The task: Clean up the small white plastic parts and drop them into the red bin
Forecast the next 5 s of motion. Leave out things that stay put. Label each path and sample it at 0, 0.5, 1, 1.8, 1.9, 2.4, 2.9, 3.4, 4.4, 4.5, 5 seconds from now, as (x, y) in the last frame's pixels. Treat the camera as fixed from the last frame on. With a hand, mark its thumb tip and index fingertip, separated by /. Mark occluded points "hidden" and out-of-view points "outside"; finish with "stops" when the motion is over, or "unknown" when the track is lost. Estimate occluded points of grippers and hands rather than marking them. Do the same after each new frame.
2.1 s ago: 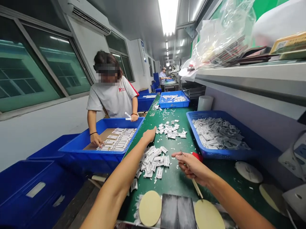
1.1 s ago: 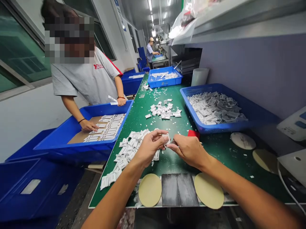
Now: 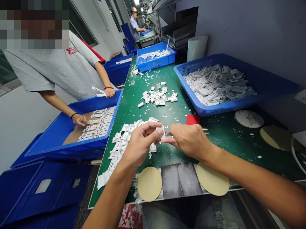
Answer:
small white plastic part: (162, 132) (163, 130) (163, 130) (159, 129) (160, 133) (164, 134) (163, 135) (163, 136) (135, 125) hidden hidden
left hand: (164, 131)/(163, 126) (163, 129)/(161, 124) (164, 129)/(161, 125) (158, 127)/(161, 123) (158, 126)/(161, 123) (164, 129)/(166, 127) (164, 129)/(166, 126) (165, 129)/(166, 126) (143, 123)/(143, 117) (138, 117)/(138, 112) (143, 106)/(141, 106)
right hand: (163, 141)/(174, 136) (162, 141)/(170, 134) (163, 139)/(175, 136) (165, 135)/(166, 131) (163, 139)/(168, 131) (163, 141)/(173, 135) (162, 140)/(175, 136) (162, 140)/(176, 135) (165, 135)/(177, 134) (164, 134)/(177, 134) (168, 131)/(176, 134)

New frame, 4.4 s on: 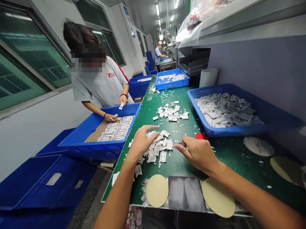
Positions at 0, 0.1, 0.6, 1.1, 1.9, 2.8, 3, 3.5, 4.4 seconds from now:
small white plastic part: (155, 118) (155, 118) (156, 120) (163, 129) (173, 144) (173, 143) (175, 144) (174, 145) (175, 148)
small metal trimming blade: (183, 144) (183, 143) (181, 144) (183, 139) (180, 147) (179, 148) (181, 147) (180, 146) (178, 148)
left hand: (159, 133)/(159, 128) (156, 128)/(155, 124) (159, 119)/(156, 118) (166, 126)/(166, 125) (175, 140)/(173, 139) (175, 140)/(172, 139) (174, 139)/(171, 138) (174, 138)/(177, 137) (177, 141)/(179, 141)
right hand: (176, 146)/(186, 148) (176, 145)/(186, 147) (179, 144)/(185, 147) (181, 142)/(182, 141) (174, 151)/(185, 148) (174, 151)/(185, 151) (177, 148)/(181, 149) (174, 153)/(181, 147) (174, 152)/(185, 151)

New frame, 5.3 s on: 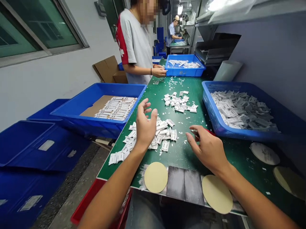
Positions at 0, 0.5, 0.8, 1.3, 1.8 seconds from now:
small metal trimming blade: (194, 133) (195, 130) (211, 148) hidden hidden
left hand: (155, 110)/(149, 100) (151, 110)/(145, 100) (149, 109)/(142, 100) (147, 107)/(153, 109) (115, 200)/(121, 188)
right hand: (189, 135)/(191, 130) (197, 133)/(191, 129) (212, 150)/(204, 143) (259, 182)/(259, 169) (248, 177)/(248, 164)

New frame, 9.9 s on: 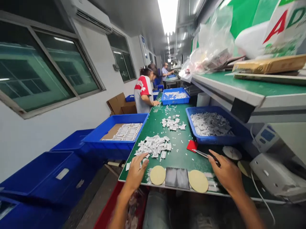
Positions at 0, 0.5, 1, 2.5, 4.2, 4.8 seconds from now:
small white plastic part: hidden hidden hidden hidden (168, 135) (160, 132)
left hand: (145, 162)/(148, 157) (136, 163)/(138, 171) (139, 163)/(140, 172) (137, 163)/(137, 172) (171, 135)/(170, 133) (157, 127)/(162, 130)

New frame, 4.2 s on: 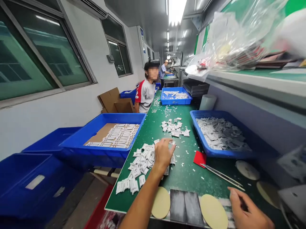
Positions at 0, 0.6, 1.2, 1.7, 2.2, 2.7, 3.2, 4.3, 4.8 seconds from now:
small white plastic part: (172, 144) (162, 140) (167, 138) (175, 145) (173, 142) (177, 148) (177, 142) hidden hidden
red sanding block: (200, 159) (200, 159) (194, 153) (184, 137) (194, 137) (187, 149) (195, 140) hidden (182, 156)
left hand: (175, 145)/(174, 141) (158, 133)/(164, 136) (166, 136)/(166, 135) (174, 143)/(177, 142) (177, 144)/(173, 137) (181, 150)/(172, 139) (177, 144)/(173, 140) unknown

